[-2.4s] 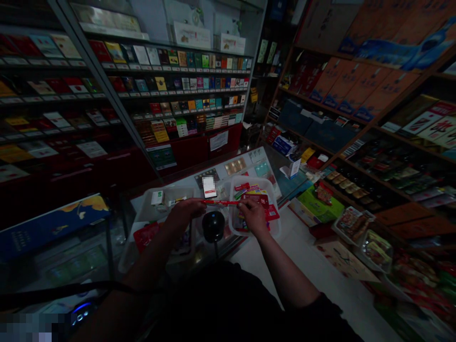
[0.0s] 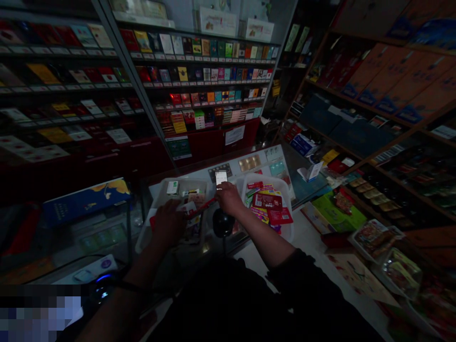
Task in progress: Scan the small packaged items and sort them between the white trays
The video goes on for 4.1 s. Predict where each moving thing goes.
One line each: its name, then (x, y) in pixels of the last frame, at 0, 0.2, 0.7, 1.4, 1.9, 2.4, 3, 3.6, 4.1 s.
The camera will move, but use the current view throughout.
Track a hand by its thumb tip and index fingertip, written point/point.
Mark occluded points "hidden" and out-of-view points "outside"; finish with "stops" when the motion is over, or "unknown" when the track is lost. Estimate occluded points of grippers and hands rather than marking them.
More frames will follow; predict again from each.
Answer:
thin red snack stick: (203, 207) (199, 212) (195, 222) (199, 220) stops
dark red snack pouch: (268, 200) (268, 200) (268, 200) (268, 200) (265, 201) (266, 200) (266, 200) (244, 200) (238, 200)
left hand: (184, 218)/(185, 216) (184, 228)/(183, 227) (187, 229)/(185, 229) (245, 215)/(246, 205) (261, 208)/(261, 198) unknown
right hand: (216, 197)/(215, 198) (208, 198)/(207, 199) (199, 204)/(202, 203) (267, 202)/(267, 202) (279, 201)/(281, 199) (282, 198)/(281, 199) (287, 196)/(286, 199) (263, 199)/(259, 198) (256, 201)/(253, 203)

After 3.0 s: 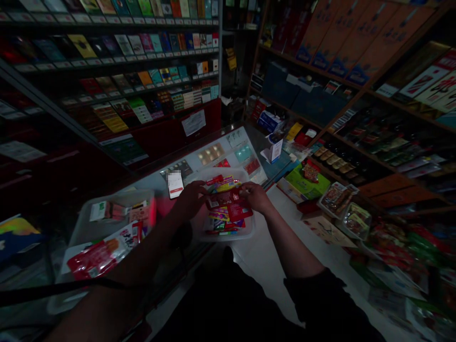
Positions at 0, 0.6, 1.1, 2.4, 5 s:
dark red snack pouch: (224, 198) (193, 208) (186, 210) (163, 210) (117, 251)
left hand: (206, 196)/(208, 197) (170, 203)/(175, 206) (163, 208)/(169, 208) (130, 217)/(138, 218) (207, 227)/(209, 213)
right hand: (240, 192)/(240, 194) (212, 203)/(209, 202) (205, 206)/(203, 209) (179, 199)/(177, 200) (225, 225)/(228, 217)

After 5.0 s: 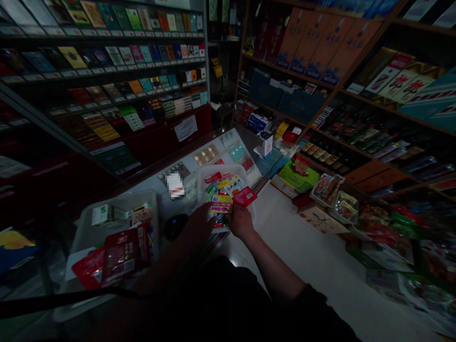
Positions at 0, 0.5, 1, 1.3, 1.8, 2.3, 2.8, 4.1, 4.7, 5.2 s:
yellow and pink snack packet: (222, 203) (225, 202) (223, 204) (218, 206) (202, 203) (183, 198) (180, 202) (179, 208) stops
left hand: (212, 217)/(212, 205) (222, 208)/(221, 205) unknown
right hand: (228, 216)/(230, 209) (228, 208)/(232, 205) (231, 208)/(229, 204) (229, 210)/(225, 205) (214, 212)/(217, 195) (187, 208)/(198, 195) (188, 210)/(195, 199) stops

